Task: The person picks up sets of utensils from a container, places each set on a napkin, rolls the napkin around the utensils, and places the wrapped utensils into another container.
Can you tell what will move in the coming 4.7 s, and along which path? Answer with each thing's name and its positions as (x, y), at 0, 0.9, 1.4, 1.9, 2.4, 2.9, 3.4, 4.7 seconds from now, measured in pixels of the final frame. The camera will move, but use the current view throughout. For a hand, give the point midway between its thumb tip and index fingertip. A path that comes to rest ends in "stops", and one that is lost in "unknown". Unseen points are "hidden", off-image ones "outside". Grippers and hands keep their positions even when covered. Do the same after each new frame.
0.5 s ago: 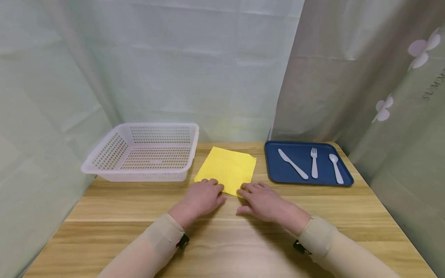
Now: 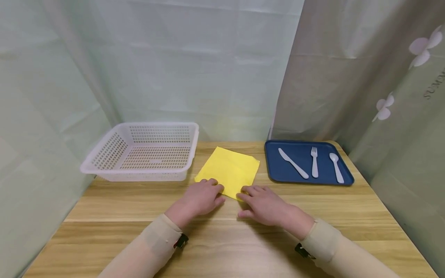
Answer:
yellow napkin: (228, 171) (230, 174) (230, 175) (231, 176) (232, 180) (233, 185) (234, 189) (240, 196)
left hand: (216, 196) (217, 191) (216, 190) (214, 190) (212, 193) (212, 200) (212, 205) (220, 210)
right hand: (230, 206) (230, 192) (233, 185) (235, 189) (236, 194) (238, 200) (239, 206) (246, 209)

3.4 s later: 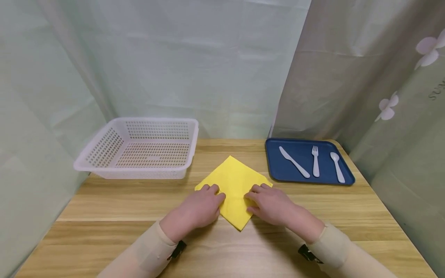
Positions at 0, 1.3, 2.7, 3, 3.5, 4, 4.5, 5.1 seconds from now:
yellow napkin: (235, 188) (241, 195) (244, 197) stops
left hand: (212, 205) (220, 209) (225, 215) (225, 216) (225, 214) (222, 216) stops
right hand: (240, 205) (247, 209) (249, 213) (252, 214) (253, 215) (254, 203) (256, 188) (260, 179)

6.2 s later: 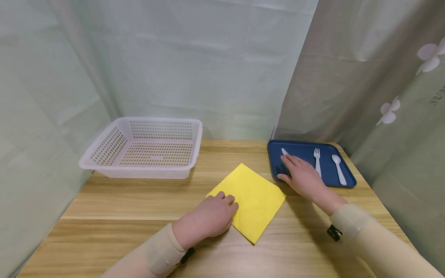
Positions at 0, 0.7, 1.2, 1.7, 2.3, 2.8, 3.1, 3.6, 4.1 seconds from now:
white plastic knife: (285, 153) (285, 153) (285, 153) (285, 153) (293, 161) stops
right hand: (273, 167) (278, 164) (281, 162) (284, 163) (291, 166) (292, 167) stops

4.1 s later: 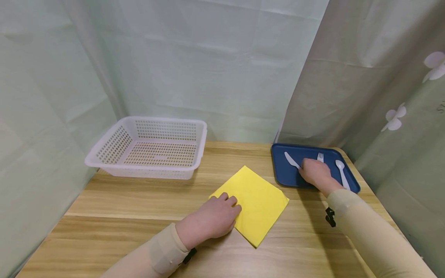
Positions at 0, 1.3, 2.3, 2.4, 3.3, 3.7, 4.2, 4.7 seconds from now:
white plastic knife: (297, 165) (297, 166) (295, 164) (294, 164) (283, 168) (278, 171) (271, 175) (263, 177)
right hand: (296, 172) (293, 173) (290, 169) (289, 170) (277, 174) (272, 176) (265, 180) (259, 182)

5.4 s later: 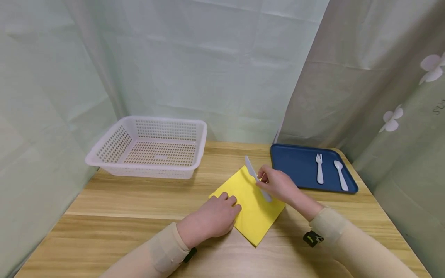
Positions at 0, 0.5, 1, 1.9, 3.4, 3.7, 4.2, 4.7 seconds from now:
white plastic knife: (257, 179) (253, 182) (250, 183) (249, 186) (245, 187) stops
right hand: (251, 183) (246, 186) (243, 187) (240, 187) (238, 194) (238, 198) stops

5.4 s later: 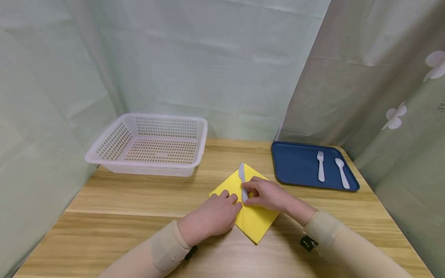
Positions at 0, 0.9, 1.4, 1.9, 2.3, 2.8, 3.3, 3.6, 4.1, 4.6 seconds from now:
right hand: (236, 196) (243, 189) (247, 184) (250, 181) (253, 177) (259, 173) (267, 169) (270, 168) (276, 166) (282, 163)

